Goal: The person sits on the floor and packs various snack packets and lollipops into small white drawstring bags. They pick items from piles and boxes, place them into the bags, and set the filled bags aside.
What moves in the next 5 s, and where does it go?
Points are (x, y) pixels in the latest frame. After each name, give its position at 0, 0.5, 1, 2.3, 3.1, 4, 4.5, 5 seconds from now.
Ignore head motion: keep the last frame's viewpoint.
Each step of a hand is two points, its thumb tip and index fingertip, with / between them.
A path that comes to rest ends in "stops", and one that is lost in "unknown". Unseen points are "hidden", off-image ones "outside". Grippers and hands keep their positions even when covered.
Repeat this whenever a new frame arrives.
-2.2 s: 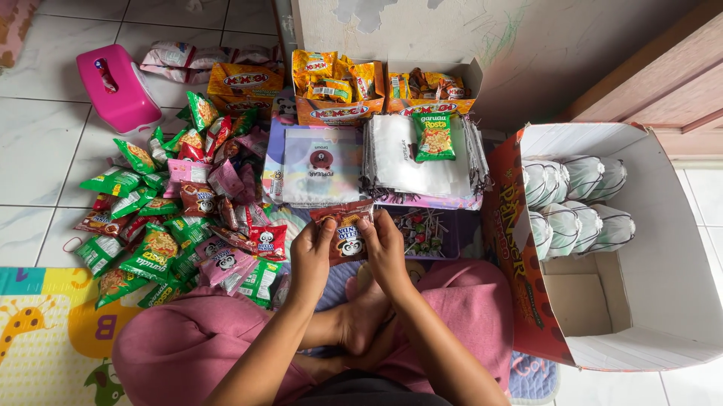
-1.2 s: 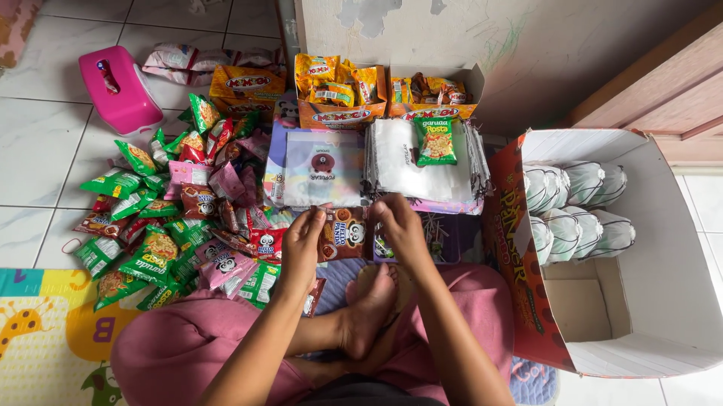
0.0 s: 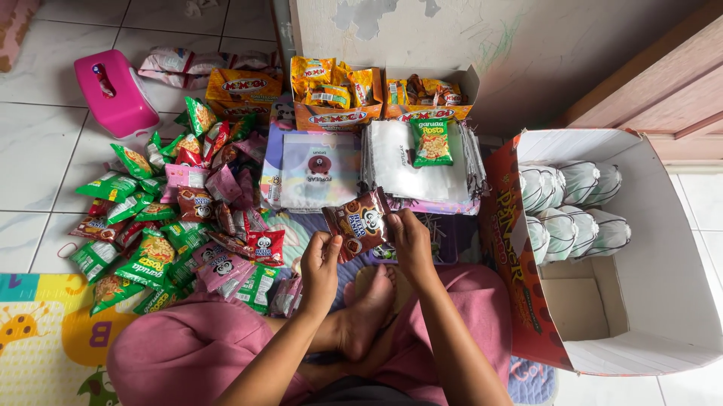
brown Hello Panda packet: (360, 224) (362, 239) (364, 223) (416, 182) (438, 156) stops
left hand: (338, 238)/(339, 252) (339, 223)/(346, 207) (352, 219)/(353, 210) (344, 232)/(347, 221) (343, 237)/(344, 224) (337, 214)/(341, 200) (335, 209)/(351, 205) (341, 215)/(343, 218)
right hand: (392, 216)/(390, 229) (384, 222)/(389, 232) (378, 222)/(374, 217) (425, 176)/(427, 177) (459, 96)/(457, 70) (376, 215)/(371, 206) (387, 212)/(386, 188) (390, 218)/(388, 200)

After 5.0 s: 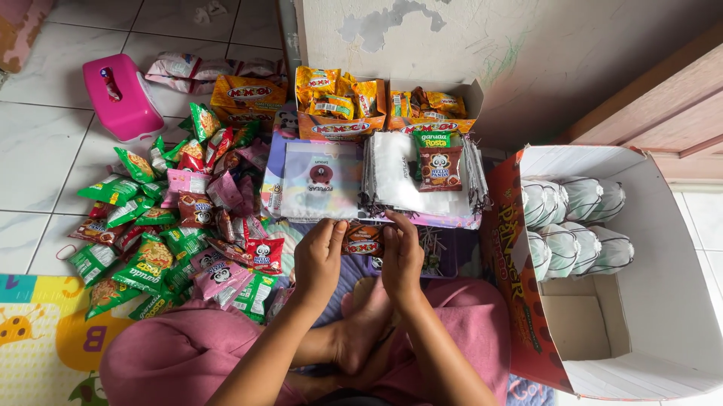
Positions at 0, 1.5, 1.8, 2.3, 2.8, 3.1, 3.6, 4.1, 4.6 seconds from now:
green Garuda Rosta packet: (435, 142) (435, 142) (435, 142) (435, 142) (435, 142) (435, 142) (435, 140) (449, 129) (412, 183)
small orange-brown Momogi packet: (361, 239) (410, 164) stops
red lollipop: hidden hidden hidden (402, 242) (423, 163) (424, 171) stops
left hand: (341, 225)/(344, 228) (378, 293)/(388, 279) (377, 284)/(387, 278) (374, 292)/(392, 282) (372, 299)/(387, 280) (335, 266)/(350, 259) (317, 220)/(321, 200) (317, 220)/(321, 208) (320, 217)/(320, 210)
right hand: (391, 229)/(390, 212) (398, 250)/(399, 248) (393, 252)/(392, 258) (400, 251)/(400, 246) (419, 166)/(419, 168) (446, 157)/(443, 152) (444, 128)/(467, 133) (458, 117)/(473, 107) (435, 190)/(430, 171)

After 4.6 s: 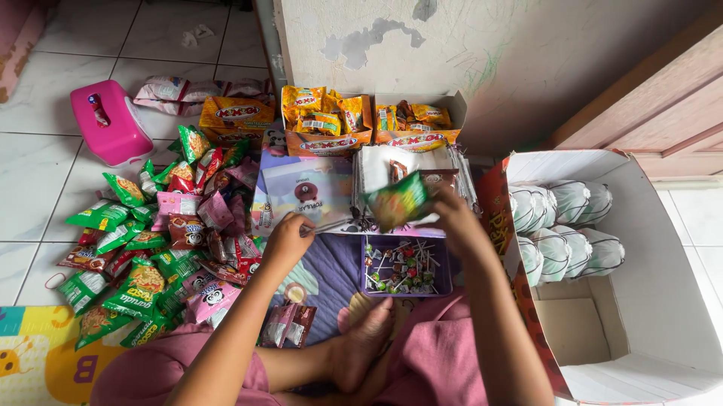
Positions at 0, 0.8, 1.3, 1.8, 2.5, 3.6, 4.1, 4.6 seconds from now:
green Garuda Rosta packet: (399, 201) (368, 243) (366, 249) (361, 244) (354, 260) (334, 259) (309, 248) (307, 246)
small orange-brown Momogi packet: (398, 171) (398, 171) (398, 171) (398, 171) (398, 171) (398, 171) (398, 171) (399, 186)
white drawstring bag with bear print: (308, 196) (302, 215) (304, 218) (328, 222) (362, 259) (357, 280) (334, 262) (335, 255)
left hand: (313, 236)/(313, 229) (318, 243)/(318, 237) (325, 246)/(325, 240) (350, 261)/(353, 260) (319, 244)/(314, 216) (323, 266)/(327, 263) (300, 252)/(306, 249) (298, 246)/(308, 246)
right hand: (423, 205)/(418, 187) (394, 249)/(392, 238) (392, 255)/(393, 239) (368, 261)/(375, 241) (367, 276)/(369, 256) (392, 267)/(386, 260) (403, 198)/(407, 188) (424, 195)/(426, 192)

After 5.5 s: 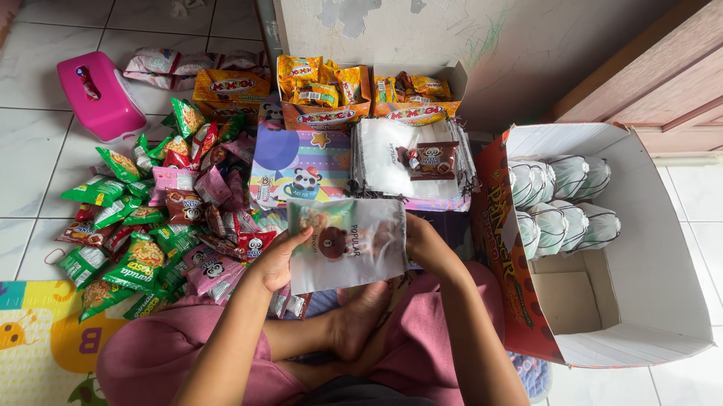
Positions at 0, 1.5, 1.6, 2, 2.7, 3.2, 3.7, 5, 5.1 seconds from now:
brown Hello Panda packet: (435, 160) (435, 160) (435, 160) (435, 160) (435, 160) (430, 162) (453, 139) (385, 231) (383, 240)
green Garuda Rosta packet: (323, 226) (334, 225) (333, 225) (319, 231) (337, 265) (348, 286) (331, 262) (342, 258) (345, 262)
small orange-brown Momogi packet: (375, 237) (346, 253) (344, 254) (329, 257) hidden hidden hidden hidden hidden
white drawstring bag with bear print: (347, 242) (354, 242) (354, 243) (349, 240) (344, 317) (366, 275) (340, 245) (366, 246) (370, 251)
left hand: (311, 229)/(315, 226) (321, 230)/(324, 223) (319, 228)/(321, 222) (317, 231)/(327, 235) (336, 287)/(374, 281) (320, 254)/(340, 259) (301, 233)/(321, 234) (331, 231)/(342, 226) (333, 233)/(345, 228)
right hand: (381, 239)/(377, 223) (364, 256)/(350, 248) (370, 256)/(355, 249) (395, 237)/(379, 224) (389, 348)/(373, 354) (439, 153)/(437, 136) (458, 149)/(466, 132) (407, 233)/(399, 215) (407, 235)/(398, 217)

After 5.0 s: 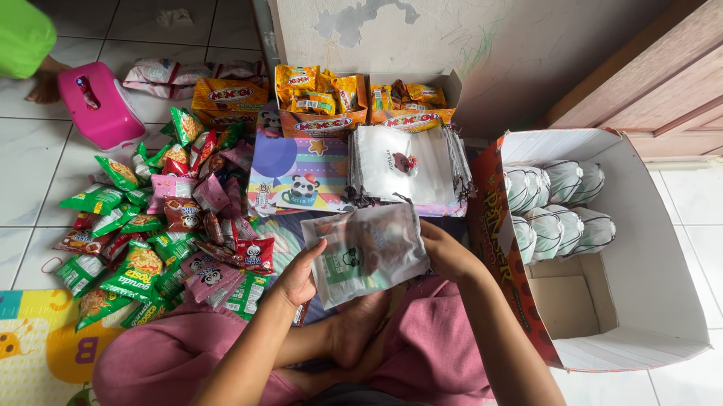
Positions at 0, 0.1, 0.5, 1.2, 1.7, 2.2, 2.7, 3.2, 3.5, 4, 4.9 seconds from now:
brown Hello Panda packet: (384, 238) (381, 246) (362, 255) (350, 260) (344, 251) (338, 248) (326, 235) (318, 227) (330, 229) (336, 230) (341, 227)
green Garuda Rosta packet: (341, 265) (344, 269) hidden hidden hidden (367, 267) (348, 249) (340, 246) (343, 260) (341, 262) hidden
red lollipop: (411, 161) (411, 161) (411, 161) (411, 161) (411, 161) (411, 161) (408, 164) (423, 196) (371, 246) hidden hidden
white drawstring bag with bear print: (365, 253) (369, 258) (373, 264) (377, 265) (373, 260) (366, 251) (357, 237) (350, 227) (355, 233) (360, 238) (367, 237)
left hand: (330, 238)/(340, 233) (332, 240)/(343, 235) (324, 233)/(350, 223) (332, 238)/(354, 236) (338, 245)/(334, 244) (331, 238)/(333, 235) (320, 232)/(324, 229) (317, 222)/(319, 221) (330, 227)/(327, 224) (337, 225)/(333, 222) (343, 221)/(337, 219)
right hand: (406, 239)/(397, 222) (405, 241)/(397, 223) (405, 248)/(394, 231) (433, 306)/(419, 293) (409, 250)/(393, 244) (417, 236)/(400, 237) (408, 171)/(411, 160) (425, 199)/(418, 186) (389, 241)/(375, 232) (381, 252)/(376, 243) (388, 255)/(380, 255)

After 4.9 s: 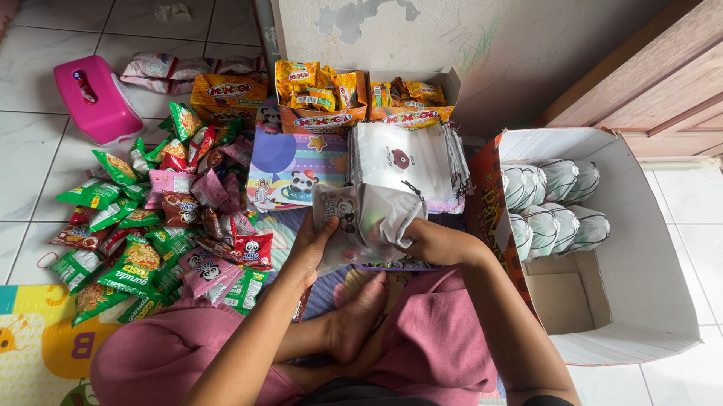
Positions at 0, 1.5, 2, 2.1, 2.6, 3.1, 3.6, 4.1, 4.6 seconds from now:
brown Hello Panda packet: (341, 214) (292, 173) (291, 159) stops
white drawstring bag with bear print: (366, 226) (307, 176) (310, 188) (310, 184) stops
left hand: (342, 211)/(336, 210) (274, 203)/(246, 168) (288, 231)/(301, 187) (289, 231)/(307, 188) (293, 224)/(309, 192) (291, 224)/(309, 191) (283, 239)/(271, 209) (286, 230)/(280, 223) (267, 231)/(265, 230)
right hand: (387, 244)/(378, 244) (327, 185)/(322, 182) (339, 212)/(316, 188) (335, 211)/(313, 190) (333, 213)/(310, 194) (334, 213)/(311, 193) (353, 236)/(338, 213) (351, 225)/(351, 221) (359, 226)/(359, 224)

